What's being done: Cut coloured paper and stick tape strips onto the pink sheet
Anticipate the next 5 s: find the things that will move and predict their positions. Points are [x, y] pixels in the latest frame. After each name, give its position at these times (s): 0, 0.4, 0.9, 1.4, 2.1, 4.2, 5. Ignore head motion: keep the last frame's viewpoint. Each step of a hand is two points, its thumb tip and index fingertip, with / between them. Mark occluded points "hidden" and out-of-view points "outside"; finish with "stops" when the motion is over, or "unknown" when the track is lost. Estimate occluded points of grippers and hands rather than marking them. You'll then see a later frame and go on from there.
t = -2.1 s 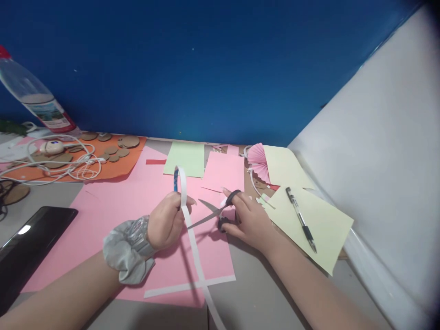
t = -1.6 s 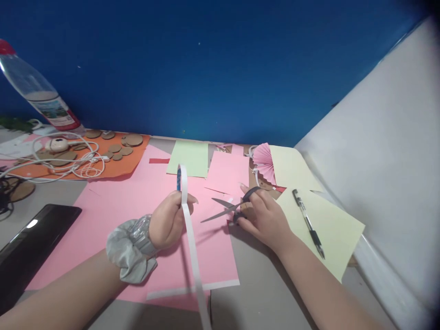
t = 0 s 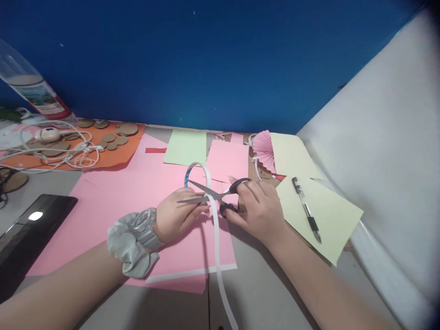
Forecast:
black-handled scissors: [218, 197] [219, 196] [219, 195] [220, 194] [219, 191] [225, 183] [237, 175]
thin tape roll: [197, 179] [197, 179] [198, 179] [198, 178] [198, 176] [151, 158] [158, 170]
white tape strip: [217, 257] [219, 256] [209, 248] [206, 246] [200, 231] [218, 211] [218, 223]
left hand: [206, 204]/[208, 211] [208, 203]/[207, 213] [207, 201]/[202, 216] [206, 198]/[201, 215] [204, 196]/[201, 212] [174, 163]/[171, 174] [215, 229]/[220, 206]
right hand: [226, 202]/[231, 190] [228, 201]/[234, 195] [228, 200]/[236, 199] [227, 199]/[236, 196] [227, 199]/[232, 196] [232, 197]/[233, 186] [240, 187]/[242, 182]

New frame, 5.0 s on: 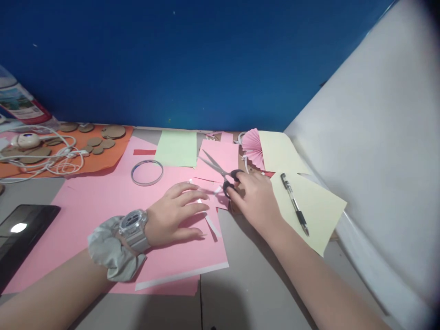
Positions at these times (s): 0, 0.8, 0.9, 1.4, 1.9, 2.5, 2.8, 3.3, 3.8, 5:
black-handled scissors: [224, 174] [242, 166] stops
white tape strip: [209, 223] [203, 210] [203, 210] [203, 211] [208, 192] [209, 211] [213, 215] [216, 226] [217, 238] [211, 221]
pink sheet with taped edge: [181, 247] [181, 247] [181, 247] [181, 247] [181, 247] [181, 247] [181, 247] [181, 247] [181, 247] [236, 276]
left hand: [205, 230]/[209, 206] [189, 190]/[187, 180] [191, 191]/[191, 185] [185, 182]/[189, 181] [183, 182]/[187, 185] [204, 202]/[220, 216] [201, 211]/[199, 228] [204, 216]/[197, 240] [204, 206]/[219, 228] [221, 289]/[229, 259]
right hand: [229, 186]/[231, 181] [251, 172]/[250, 166] [246, 173]/[244, 168] [210, 181]/[208, 180] [225, 163]/[230, 169] [229, 185]/[229, 196] [224, 207]/[218, 209] [238, 214]/[225, 210] [224, 239]/[234, 251] [226, 218]/[234, 232]

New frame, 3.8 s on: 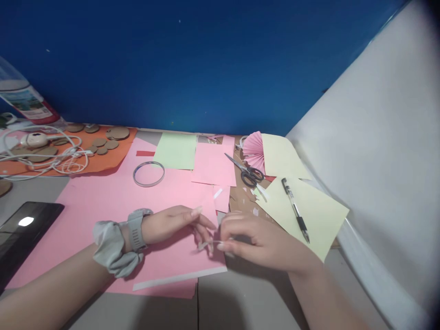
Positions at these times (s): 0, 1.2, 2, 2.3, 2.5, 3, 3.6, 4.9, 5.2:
white tape strip: [216, 242] [211, 225] [214, 229] [216, 226] [214, 228] [211, 246] hidden [190, 229] [190, 230]
pink sheet with taped edge: [181, 252] [233, 281] [218, 269] [218, 266] [216, 266] [216, 272] [221, 277] [227, 279] [223, 276]
left hand: [203, 209]/[218, 232] [218, 294]/[227, 263] [190, 270]/[195, 243] [191, 265]/[194, 242] [191, 263]/[192, 241] [185, 247]/[184, 259] [195, 297]/[200, 286] [205, 305]/[208, 258] [199, 293]/[195, 247]
right hand: [222, 243]/[232, 256] [225, 222]/[233, 236] [224, 223]/[232, 238] [225, 220]/[231, 236] [224, 221]/[229, 237] [225, 235]/[229, 249] [205, 285]/[211, 281] [187, 227]/[199, 237] [189, 227]/[203, 234]

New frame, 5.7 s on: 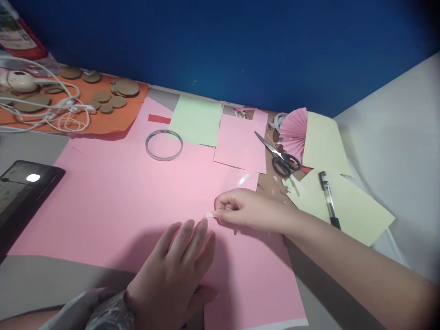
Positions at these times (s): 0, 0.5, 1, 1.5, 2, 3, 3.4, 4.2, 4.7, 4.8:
left hand: [219, 285]/[214, 235] [220, 285]/[214, 235] [219, 284]/[214, 236] [219, 285]/[214, 235] [221, 283]/[215, 234] [219, 285]/[214, 236] [215, 275]/[212, 233] [212, 295]/[209, 220] [214, 291]/[211, 219] [214, 290]/[210, 218]

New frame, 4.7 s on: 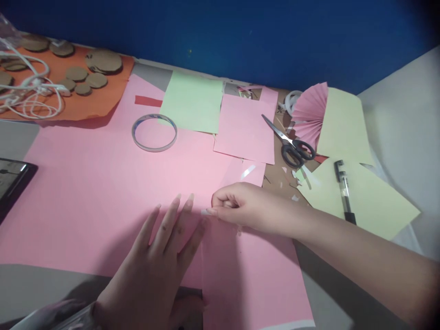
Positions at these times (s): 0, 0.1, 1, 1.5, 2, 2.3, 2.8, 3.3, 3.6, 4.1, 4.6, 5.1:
white tape strip: [207, 212] [207, 212] [208, 211] [206, 213] [208, 211] [208, 212] [207, 212] [208, 212] [206, 212] [207, 212] [190, 207] [194, 207]
pink sheet with taped edge: [252, 268] [252, 268] [252, 268] [252, 268] [252, 268] [252, 268] [252, 268] [252, 268] [252, 268] [252, 271] [235, 267] [233, 265]
left hand: [212, 296]/[209, 219] [213, 295]/[208, 218] [219, 286]/[207, 208] [221, 288]/[200, 207] [219, 281]/[202, 210] [220, 285]/[203, 211] [222, 283]/[204, 210] [219, 284]/[202, 209] [219, 281]/[202, 210] [212, 287]/[196, 212] [202, 270]/[188, 209] [208, 266]/[193, 208]
right hand: [217, 216]/[228, 220] [216, 216]/[227, 220] [211, 213]/[229, 221] [216, 214]/[235, 221] [222, 213]/[235, 219] [224, 214]/[234, 221] [225, 212]/[234, 221] [224, 212]/[231, 221] [219, 212]/[231, 221] [222, 214]/[235, 228] [205, 210]/[218, 221] [210, 210]/[217, 219]

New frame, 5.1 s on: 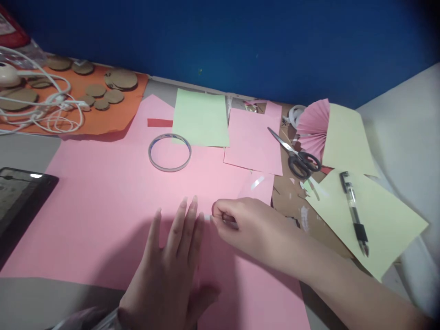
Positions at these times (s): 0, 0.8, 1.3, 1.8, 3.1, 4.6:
white tape strip: [208, 218] [226, 219] [230, 221] [235, 223] [236, 225] [234, 229]
right hand: [224, 222]/[232, 231] [242, 216]/[259, 234] [239, 216]/[252, 232] [252, 220]/[240, 213] [247, 223]/[253, 235] [243, 226]/[254, 243]

